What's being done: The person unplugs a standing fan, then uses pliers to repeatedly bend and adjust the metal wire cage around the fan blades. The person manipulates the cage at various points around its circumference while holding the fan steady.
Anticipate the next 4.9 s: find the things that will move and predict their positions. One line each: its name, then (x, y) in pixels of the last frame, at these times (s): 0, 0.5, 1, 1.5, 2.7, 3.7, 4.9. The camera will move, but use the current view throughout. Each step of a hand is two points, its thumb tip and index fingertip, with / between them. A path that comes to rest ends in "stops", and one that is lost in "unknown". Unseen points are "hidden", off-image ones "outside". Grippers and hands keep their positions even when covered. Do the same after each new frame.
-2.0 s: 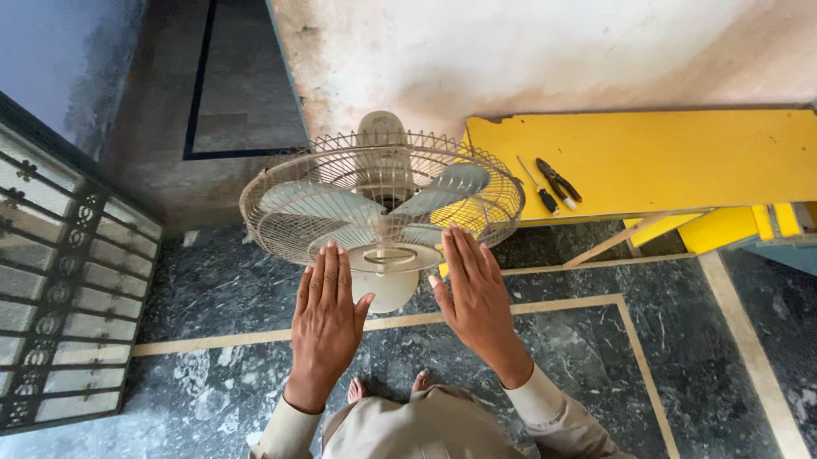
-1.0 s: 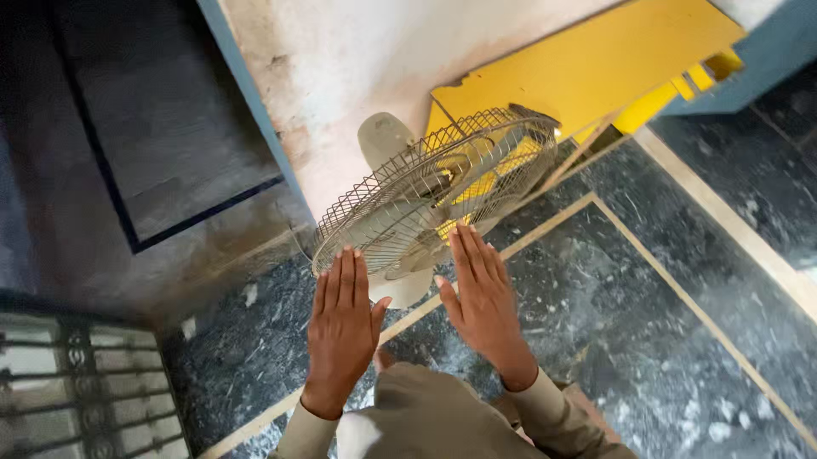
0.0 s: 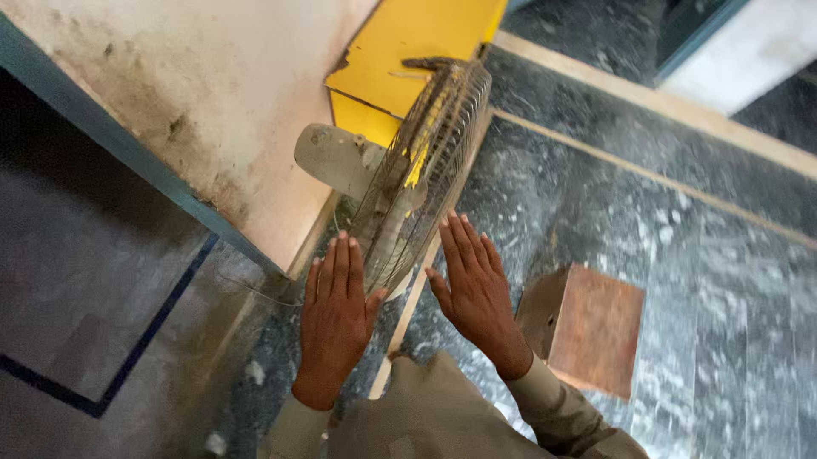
left hand: (383, 288)/(352, 241) (287, 315)/(263, 263) (235, 296)/(218, 242) (221, 273)/(209, 221) (184, 239)/(189, 184) (92, 187)/(79, 137) (62, 114)/(68, 71)
right hand: (428, 268)/(444, 222) (321, 305)/(346, 259) (275, 288)/(302, 247) (257, 269)/(286, 231) (230, 255)/(269, 231) (103, 185)/(123, 147) (48, 106)/(68, 72)

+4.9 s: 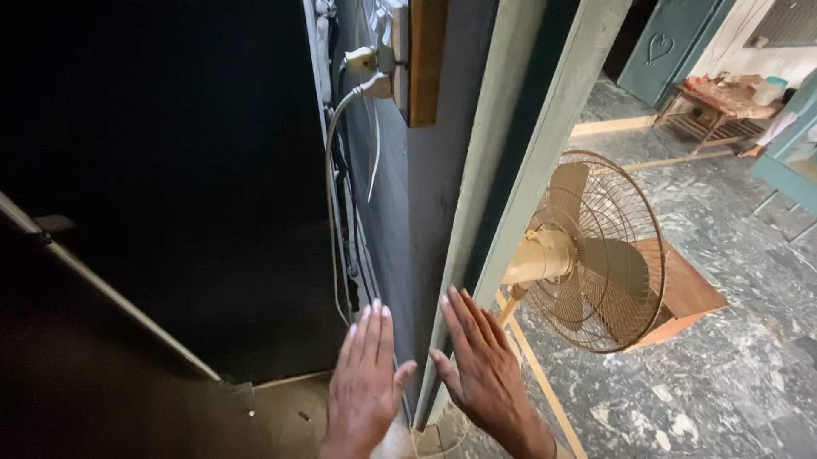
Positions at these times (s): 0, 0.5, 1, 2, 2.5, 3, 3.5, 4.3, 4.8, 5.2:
white power plug with cord: (379, 87) (379, 87) (379, 87) (365, 36) (364, 32) (371, 48) (374, 45) (361, 48) (378, 101) (376, 145)
left hand: (413, 361)/(382, 310) (395, 246)/(369, 198) (371, 174)/(340, 119) (340, 61)/(340, 27) (340, 58)/(339, 26) (349, 69)/(350, 40) (351, 62)/(353, 36) (337, 64)/(338, 48) (357, 112)/(359, 93) (357, 156)/(362, 135)
right hand: (434, 352)/(449, 297) (398, 238)/(412, 188) (366, 172)/(382, 117) (366, 119)/(384, 57) (367, 117)/(386, 61) (372, 122)/(392, 70) (376, 118)/(396, 65) (379, 110)/(400, 56) (381, 141)/(404, 86) (388, 154)/(379, 113)

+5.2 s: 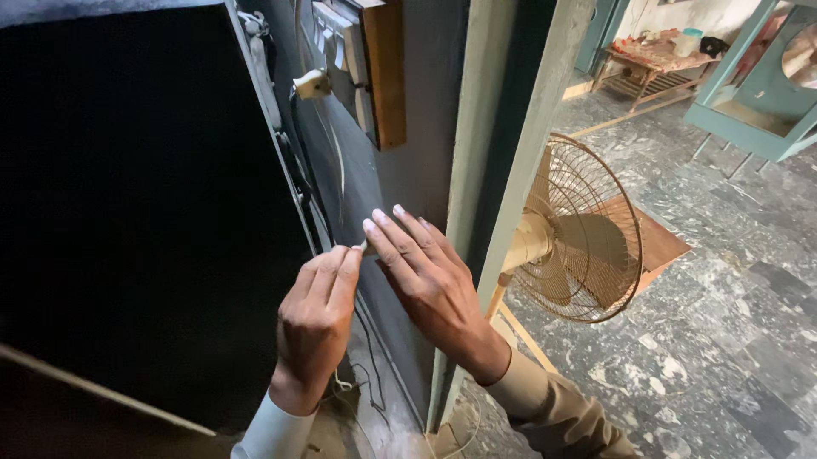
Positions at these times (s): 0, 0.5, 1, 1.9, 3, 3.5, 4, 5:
white power plug with cord: (368, 246) (384, 311) (454, 370) outside outside outside (713, 310) (663, 244)
left hand: (349, 270)/(353, 247) (365, 342)/(372, 308) (430, 404)/(440, 369) outside outside outside (706, 335)/(711, 312) (656, 269)/(651, 252)
right hand: (388, 262)/(372, 221) (399, 322)/(384, 284) (464, 378)/(457, 340) outside/(647, 457) outside outside (727, 315)/(730, 281) (643, 295)/(658, 243)

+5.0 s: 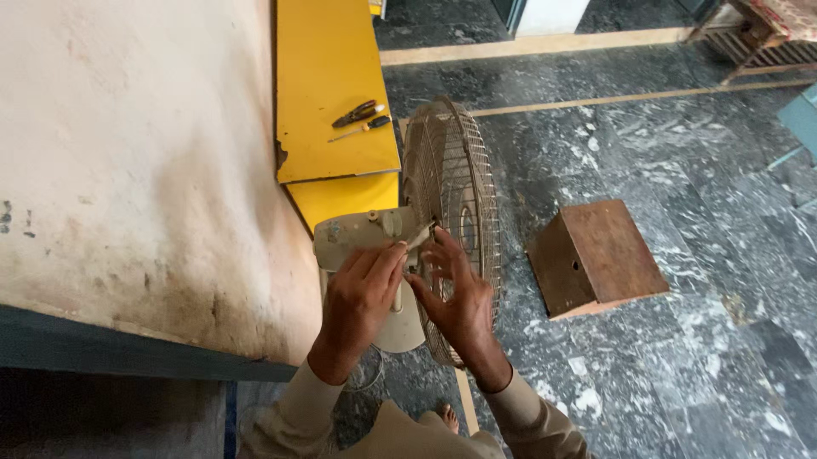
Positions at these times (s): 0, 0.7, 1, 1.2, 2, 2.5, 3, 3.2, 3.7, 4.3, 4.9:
white power plug with cord: (421, 236) (434, 206) (388, 176) (306, 133) (313, 250) (249, 286) (297, 130) hidden hidden hidden hidden
left hand: (402, 262)/(399, 243) (417, 228)/(413, 203) (379, 200)/(370, 184) (301, 167)/(290, 153) (361, 248)/(366, 230) (408, 283)/(381, 238) (405, 263)/(402, 258) (379, 243)/(380, 247) (357, 178)/(358, 193) (380, 264)/(383, 259) (346, 220)/(341, 197)
right hand: (410, 280)/(442, 229) (394, 273)/(400, 248) (387, 265)/(385, 257) (388, 277)/(394, 271) (386, 236)/(389, 227) (382, 225)/(386, 213) (377, 194)/(375, 175) (386, 190)/(377, 166) (371, 280)/(374, 272) (372, 195)/(371, 186) (389, 223)/(383, 209)

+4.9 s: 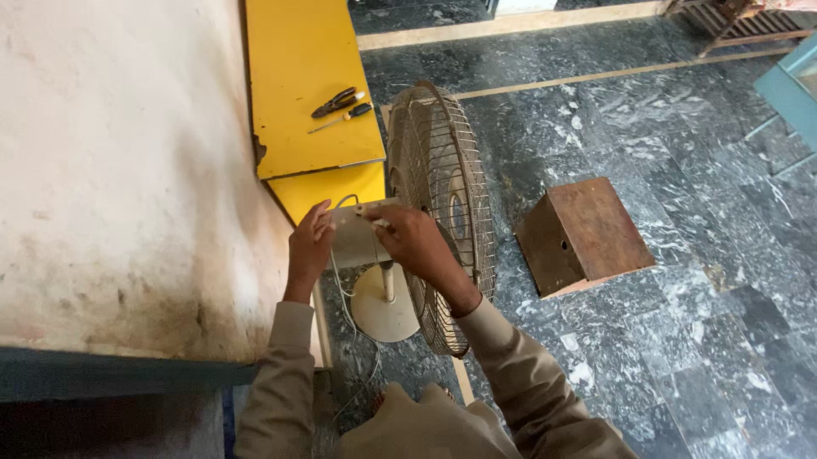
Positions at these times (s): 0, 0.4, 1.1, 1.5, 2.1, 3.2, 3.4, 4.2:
left hand: (332, 222)/(326, 198) (341, 228)/(321, 196) (387, 291)/(360, 247) (464, 299)/(439, 260) (533, 287)/(499, 264) (532, 208)/(501, 208) (536, 196)/(510, 203) (526, 136)/(506, 146)
right hand: (375, 227)/(368, 212) (379, 241)/(368, 208) (417, 274)/(424, 223) (489, 273)/(492, 228) (562, 248)/(553, 208) (540, 151)/(515, 129) (543, 133)/(517, 115) (516, 87)/(487, 74)

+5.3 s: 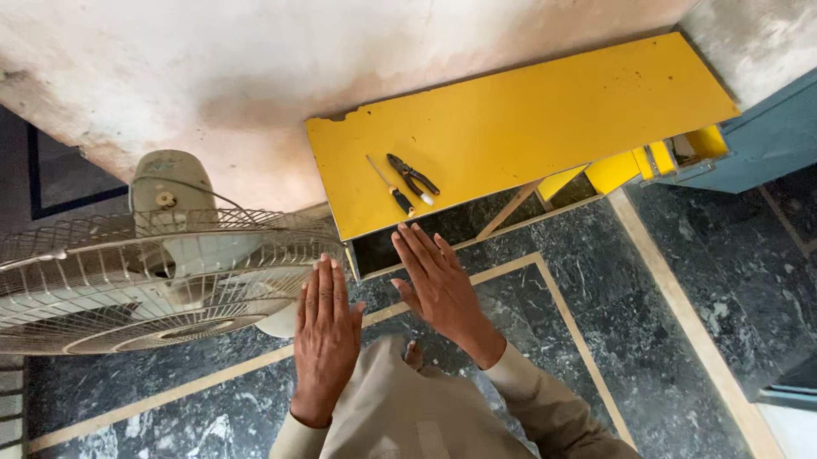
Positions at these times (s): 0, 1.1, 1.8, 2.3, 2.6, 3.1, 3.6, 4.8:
black-handled pliers: (411, 177) (411, 177) (411, 177) (411, 177) (411, 177) (411, 177) (422, 160) (436, 183)
left hand: (360, 302)/(333, 265) (440, 218)/(410, 184) (449, 195)/(424, 165) (428, 196)/(409, 172) (419, 205)/(401, 183) (418, 206)/(400, 184) (426, 210)/(408, 180) (431, 206)/(408, 180)
right hand: (394, 280)/(397, 238) (464, 198)/(465, 162) (472, 169)/(469, 137) (451, 176)/(450, 148) (446, 177)/(445, 150) (443, 178)/(441, 153) (438, 183)/(440, 153) (445, 194)/(446, 190)

